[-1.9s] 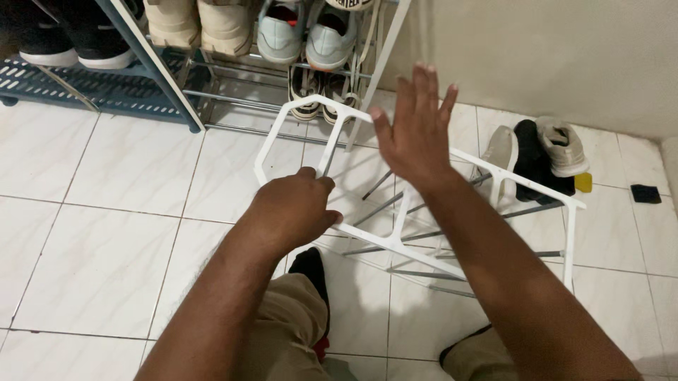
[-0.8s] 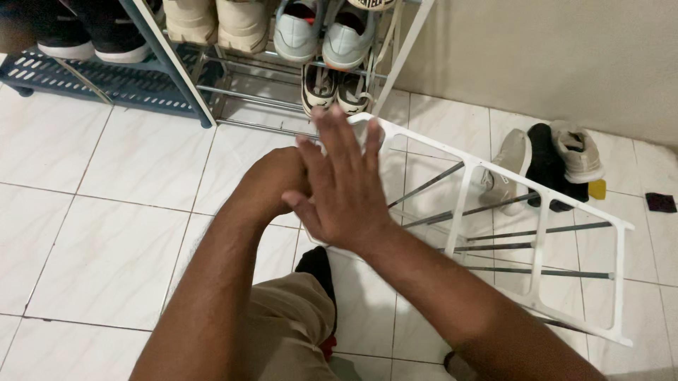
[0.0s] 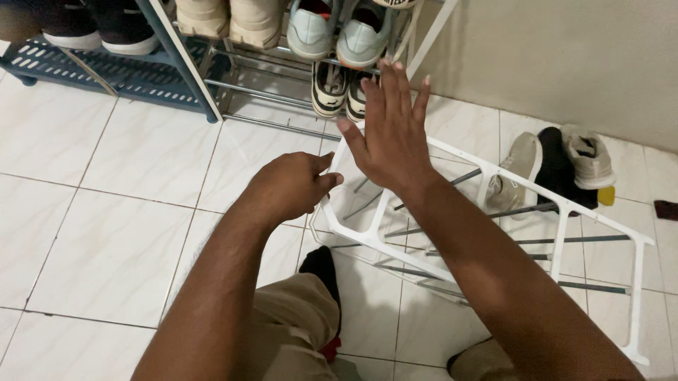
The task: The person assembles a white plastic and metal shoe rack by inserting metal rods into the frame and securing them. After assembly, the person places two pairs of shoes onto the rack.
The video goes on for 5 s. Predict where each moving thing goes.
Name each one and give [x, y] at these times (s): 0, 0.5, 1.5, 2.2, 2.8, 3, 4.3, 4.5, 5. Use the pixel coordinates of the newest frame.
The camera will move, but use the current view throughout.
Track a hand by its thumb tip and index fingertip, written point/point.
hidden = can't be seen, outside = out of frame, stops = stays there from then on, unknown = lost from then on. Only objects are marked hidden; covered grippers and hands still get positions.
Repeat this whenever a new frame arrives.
white plastic and metal shoe rack: [461, 235] [465, 222] [452, 215] [461, 214] [459, 215] [464, 213] [459, 230] [451, 222] [462, 216]
left hand: [340, 178]/[330, 163] [340, 175]/[330, 163] [341, 235]/[344, 224] [385, 174]/[367, 185] [342, 286]/[327, 280] [343, 289]/[326, 282] [428, 158]/[403, 116] [451, 197]/[431, 149] [464, 193]/[426, 173]
right hand: [345, 121]/[371, 83] [382, 59]/[403, 45] [647, 256]/[649, 261] [562, 266]/[548, 266] [586, 250]/[571, 253] [591, 240]/[582, 243] [647, 232]/[576, 233] [623, 221]/[576, 228] [619, 172]/[640, 166]

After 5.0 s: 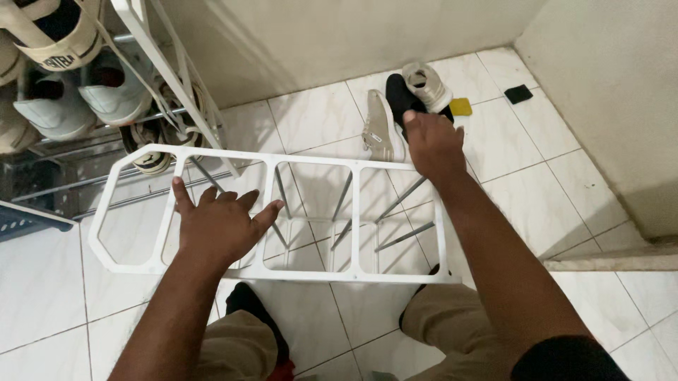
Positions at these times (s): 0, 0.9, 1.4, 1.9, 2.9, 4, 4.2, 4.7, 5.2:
white plastic and metal shoe rack: [297, 222] [294, 228] [293, 224] [294, 223] [293, 231] [296, 243] [297, 244] [308, 235] [324, 240]
left hand: [277, 204]/[251, 196] [275, 202]/[245, 206] [276, 200]/[245, 211] [278, 200]/[244, 215] [281, 204]/[250, 222] [169, 202]/[160, 205] [132, 195]/[102, 186] [154, 222]/[130, 223] [173, 240]/[156, 234]
right hand: [408, 114]/[424, 100] [408, 164]/[422, 133] [385, 210]/[403, 170] [306, 228]/[328, 178] [322, 81]/[345, 54] [187, 251]/[207, 196] [202, 213]/[221, 161] [225, 162]/[246, 127] [252, 115]/[276, 86]

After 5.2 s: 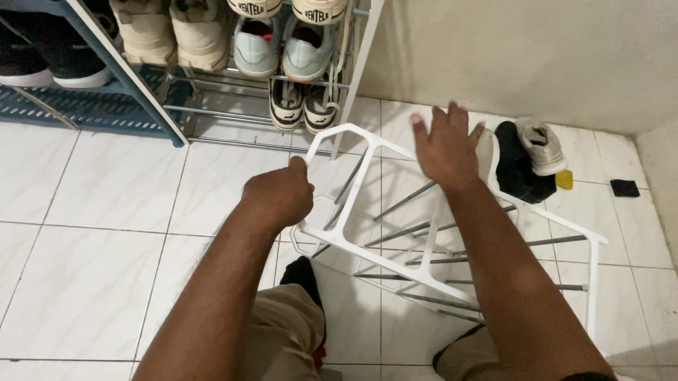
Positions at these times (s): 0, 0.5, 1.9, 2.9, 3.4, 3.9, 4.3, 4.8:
white plastic and metal shoe rack: [436, 241] [461, 253] [461, 255] [464, 253] [458, 250] [467, 249] [485, 243] [433, 212]
left hand: [308, 189]/[291, 178] [332, 208]/[314, 195] [326, 210]/[319, 183] [334, 207]/[319, 188] [328, 205]/[315, 185] [340, 196]/[330, 195] [409, 135]/[419, 157] [531, 223]/[474, 224]
right hand: [420, 111]/[444, 94] [384, 85]/[400, 63] [336, 156]/[355, 115] [420, 221]/[449, 183] [423, 162]/[454, 137] [443, 172]/[462, 149] [452, 248]/[455, 255] [614, 230]/[569, 238]

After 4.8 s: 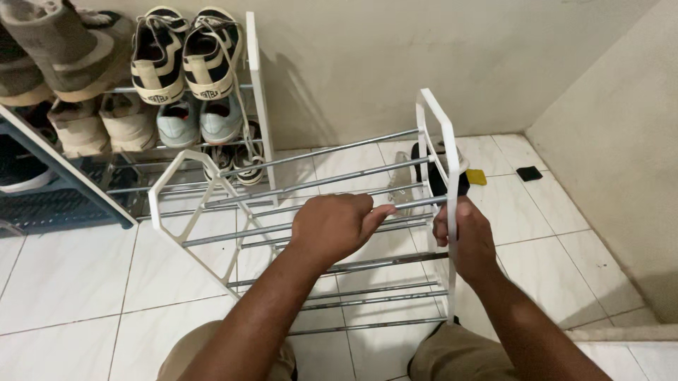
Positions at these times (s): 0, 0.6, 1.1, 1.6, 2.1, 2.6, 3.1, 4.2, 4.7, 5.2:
white plastic and metal shoe rack: [328, 222] [368, 217] [380, 220] [385, 221] [370, 218] [374, 224] [339, 209] [348, 188] [352, 174] [344, 154]
left hand: [391, 210]/[360, 223] [457, 240]/[421, 238] [502, 263]/[464, 259] [508, 278]/[465, 273] [495, 273]/[462, 265] [317, 172]/[287, 137] [239, 198]/[221, 191] [270, 238]/[260, 225] [275, 209]/[270, 210] [266, 187]/[262, 188]
right hand: [465, 201]/[443, 216] [490, 208]/[487, 223] [506, 222]/[499, 234] [501, 226]/[501, 241] [489, 221]/[486, 236] [473, 210]/[456, 220] [459, 185]/[438, 195] [483, 161]/[453, 168] [480, 152]/[456, 170] [453, 141]/[435, 149]

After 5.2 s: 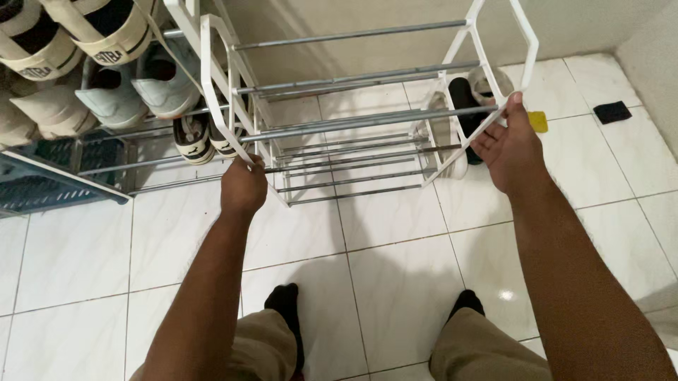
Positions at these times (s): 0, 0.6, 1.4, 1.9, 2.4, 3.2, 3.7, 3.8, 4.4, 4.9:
white plastic and metal shoe rack: [355, 119] [357, 95] [359, 82] [361, 79] [352, 80] [354, 82] [356, 84] [345, 79] stops
left hand: [259, 163]/[257, 162] [266, 146]/[261, 148] [274, 129]/[268, 136] [272, 125]/[270, 134] [262, 123]/[261, 132] [269, 136]/[256, 135] [275, 163]/[258, 153] [272, 158]/[256, 145] [282, 146]/[272, 121] [274, 135]/[272, 131]
right hand: [520, 96]/[489, 103] [469, 107]/[474, 99] [477, 87]/[478, 84] [472, 84]/[471, 80] [463, 79]/[462, 75] [454, 112]/[472, 97] [469, 153]/[479, 142] [463, 154]/[471, 138] [448, 104]/[457, 105] [453, 98]/[453, 102]

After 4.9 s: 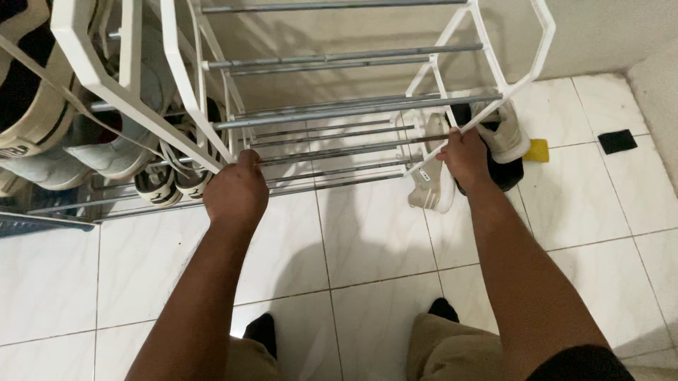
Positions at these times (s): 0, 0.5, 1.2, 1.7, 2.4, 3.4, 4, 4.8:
left hand: [254, 170]/[253, 164] [264, 177]/[263, 163] [262, 172]/[252, 155] [265, 178]/[254, 144] [268, 182]/[255, 145] [271, 182]/[256, 150] [288, 204]/[272, 171] [350, 183]/[341, 156]
right hand: [452, 128]/[452, 129] [458, 132]/[459, 132] [443, 128]/[443, 132] [446, 129]/[447, 124] [447, 132]/[447, 132] [447, 135]/[446, 131] [479, 188]/[487, 173] [445, 185]/[449, 169]

